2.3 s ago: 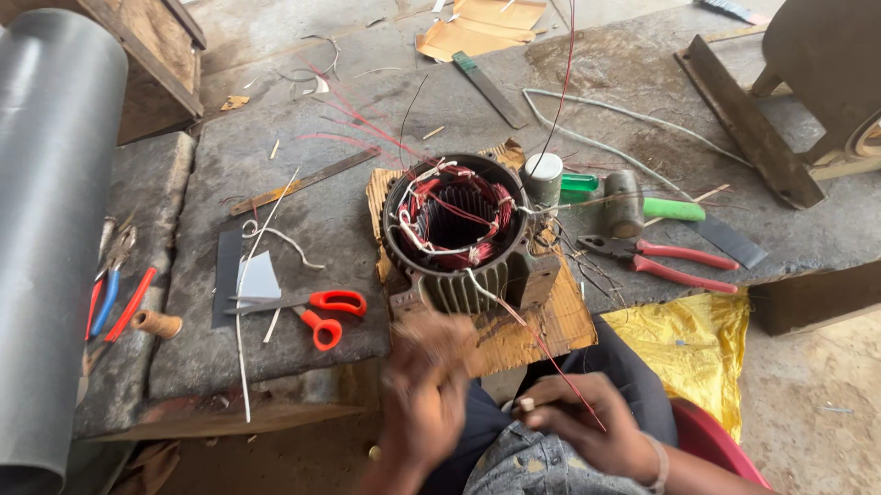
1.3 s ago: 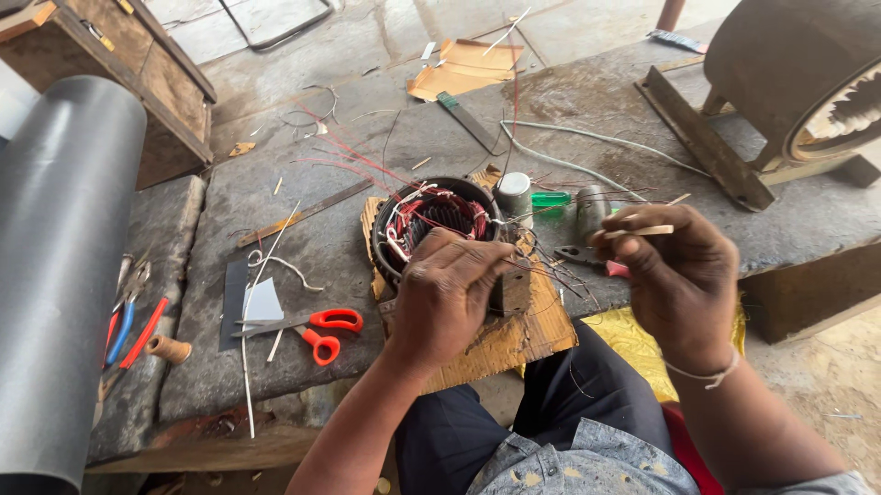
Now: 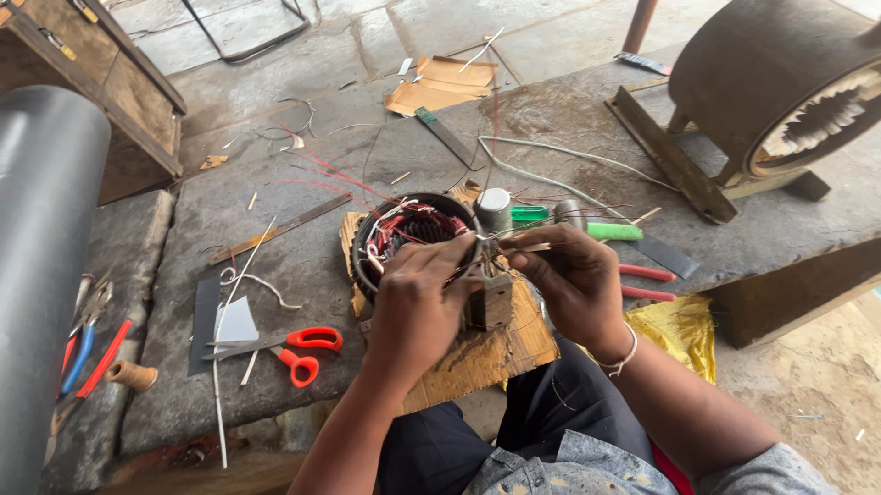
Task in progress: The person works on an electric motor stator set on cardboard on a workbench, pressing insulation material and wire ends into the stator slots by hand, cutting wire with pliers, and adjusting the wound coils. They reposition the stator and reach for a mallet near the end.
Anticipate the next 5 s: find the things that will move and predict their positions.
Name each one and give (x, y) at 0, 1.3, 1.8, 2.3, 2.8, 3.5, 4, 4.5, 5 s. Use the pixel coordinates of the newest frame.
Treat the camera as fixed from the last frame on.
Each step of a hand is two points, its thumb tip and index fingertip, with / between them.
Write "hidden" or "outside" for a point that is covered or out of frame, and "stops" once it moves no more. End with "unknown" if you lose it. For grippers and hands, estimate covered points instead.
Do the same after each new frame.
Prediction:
short cream insulation sleeve: (529, 249) (452, 275) (437, 276) hidden hidden hidden hidden hidden hidden
red lead wire ends: hidden (539, 272) (458, 259) hidden hidden (514, 247) (507, 261) (515, 265) (525, 259)
left hand: (481, 280)/(471, 233) (451, 279)/(455, 260) (437, 286)/(436, 269) (455, 274)/(460, 263) (482, 242)/(476, 233) (477, 230)/(478, 236) (473, 273)/(479, 260) (473, 268)/(480, 247) (479, 264)/(493, 254)
right hand: (518, 260)/(515, 242) (473, 275)/(465, 263) (459, 240)/(448, 237) (529, 235)/(522, 223) (497, 220)/(503, 218) (533, 243)/(535, 236) (517, 259)/(504, 257) (494, 275)/(484, 272) (494, 267)/(487, 270)

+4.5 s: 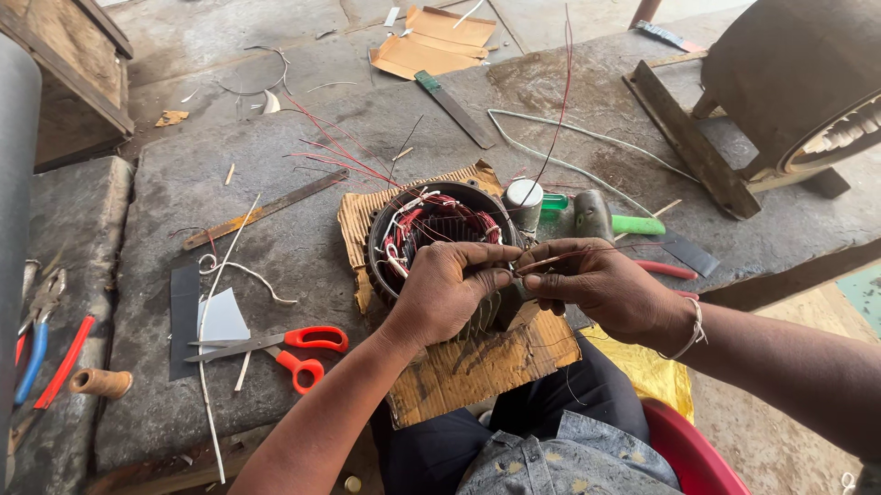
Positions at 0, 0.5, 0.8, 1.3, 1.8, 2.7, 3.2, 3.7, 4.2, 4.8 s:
red lead wire ends: (537, 263) (546, 257) (545, 259) (549, 277) (528, 272) (554, 295) (552, 290) (530, 272) (559, 288) (562, 293)
left hand: (510, 277)/(516, 252) (514, 271)/(528, 259) (521, 271)/(530, 243) (522, 279)/(531, 259) (526, 283)/(531, 263) (509, 274)/(518, 266) (518, 277)/(527, 267) stops
right hand: (530, 284)/(514, 276) (530, 274)/(517, 274) (534, 274)/(525, 278) (567, 315)/(567, 286) (535, 284)/(528, 273) (576, 327)/(553, 322) (595, 389)/(581, 359) (546, 310)/(518, 286) (553, 382)/(549, 349) (591, 338)/(601, 337)

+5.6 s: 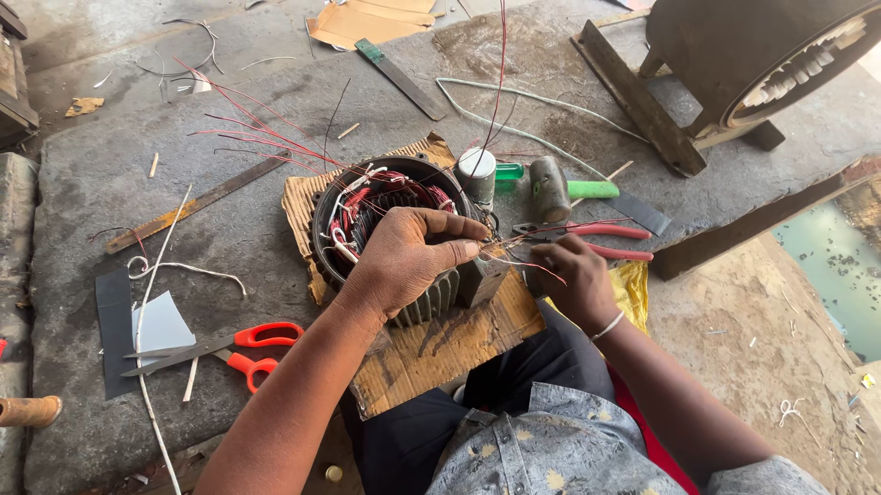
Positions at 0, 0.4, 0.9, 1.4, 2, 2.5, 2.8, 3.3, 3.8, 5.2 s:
red lead wire ends: (523, 264) (522, 262) (518, 260) (497, 233) (503, 236) (505, 239) (499, 253) (486, 244) (484, 247) (507, 244)
left hand: (476, 251)/(483, 237) (476, 249)/(485, 238) (478, 249)/(485, 234) (479, 244)/(487, 234) (479, 250)/(485, 234) (485, 253)/(486, 233) (485, 251)/(488, 234) (479, 246)/(474, 218) (483, 247)/(487, 227) (483, 251)/(479, 222)
right hand: (537, 268)/(533, 249) (500, 268)/(475, 252) (545, 266)/(522, 255) (492, 248)/(489, 245) (495, 250)/(488, 253) (495, 249)/(489, 269) (523, 267)/(506, 242) (499, 264)/(480, 250) (506, 263)/(480, 243) (559, 205)/(547, 220)

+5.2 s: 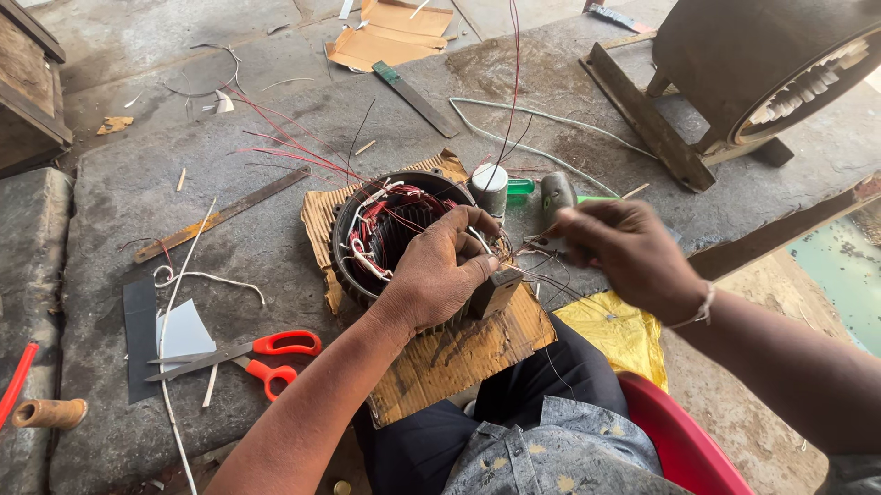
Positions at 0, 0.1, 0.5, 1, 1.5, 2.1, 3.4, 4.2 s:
red lead wire ends: (520, 256) (527, 250) (523, 274) (499, 255) (502, 262) (503, 258) (526, 275) (524, 274)
left hand: (497, 262)/(492, 235) (497, 262)/(489, 236) (494, 264)/(481, 235) (495, 260)/(476, 233) (493, 263)/(475, 233) (496, 263)/(477, 235) (495, 270)/(477, 246) (495, 272)/(483, 250)
right hand: (571, 219)/(559, 233) (605, 195)/(591, 208) (567, 281)/(556, 267) (529, 263)/(508, 256) (512, 273)/(506, 271) (527, 278)/(501, 269) (545, 279)/(551, 282) (557, 275)/(533, 284)

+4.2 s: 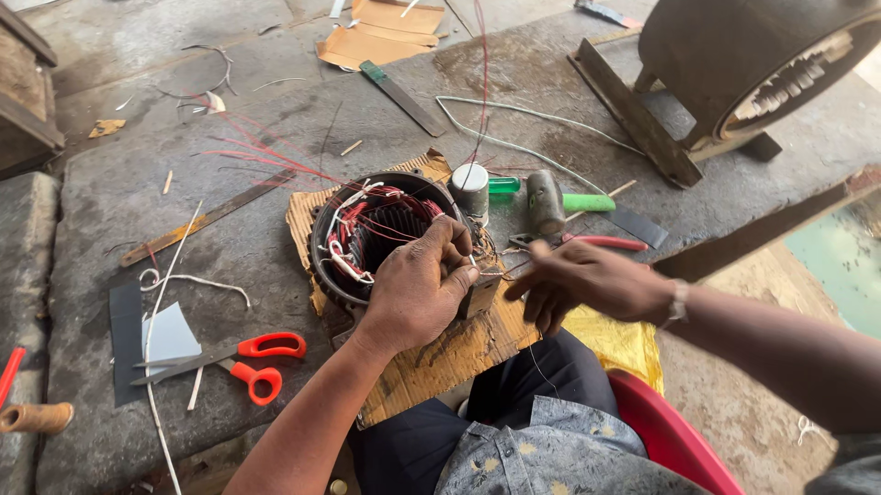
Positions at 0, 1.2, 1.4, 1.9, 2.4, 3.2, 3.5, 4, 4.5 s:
pink-handled pliers: (575, 245) (642, 297) (606, 287) (574, 277) (563, 312) (603, 303) (575, 294) (565, 283) (558, 312)
red lead wire ends: (502, 274) (527, 265) (526, 269) (523, 264) (523, 288) (525, 281) (518, 281) (523, 280) (523, 298)
left hand: (473, 271)/(461, 249) (486, 267)/(493, 254) (489, 266)/(492, 253) (486, 270)/(485, 255) (488, 271)/(482, 243) (476, 280)/(485, 263) (469, 280)/(487, 262) (467, 276)/(482, 258) (462, 280)/(480, 271)
right hand: (538, 274)/(516, 283) (658, 333)/(628, 286) (626, 323)/(607, 259) (592, 309)/(578, 244) (595, 338)/(576, 346) (637, 328)/(636, 284) (616, 317)/(605, 277) (612, 307)/(586, 266) (596, 344)/(564, 318)

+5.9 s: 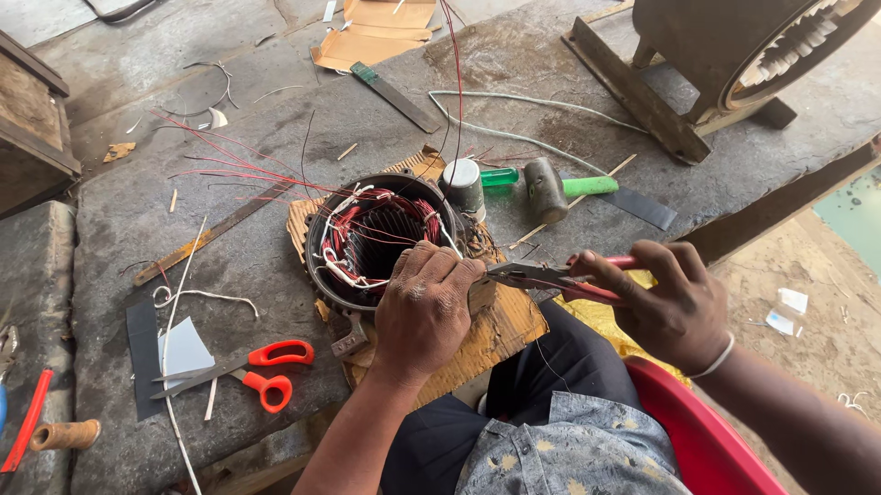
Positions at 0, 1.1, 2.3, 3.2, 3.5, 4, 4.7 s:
pink-handled pliers: (564, 279) (582, 309) (570, 291) (680, 299) (603, 289) (576, 279) (693, 281)
right hand: (613, 289)/(584, 260) (608, 343)/(569, 298) (591, 325)/(560, 269) (697, 337)/(683, 270) (630, 317)/(623, 262) (613, 298)/(587, 259) (698, 316)/(710, 269)

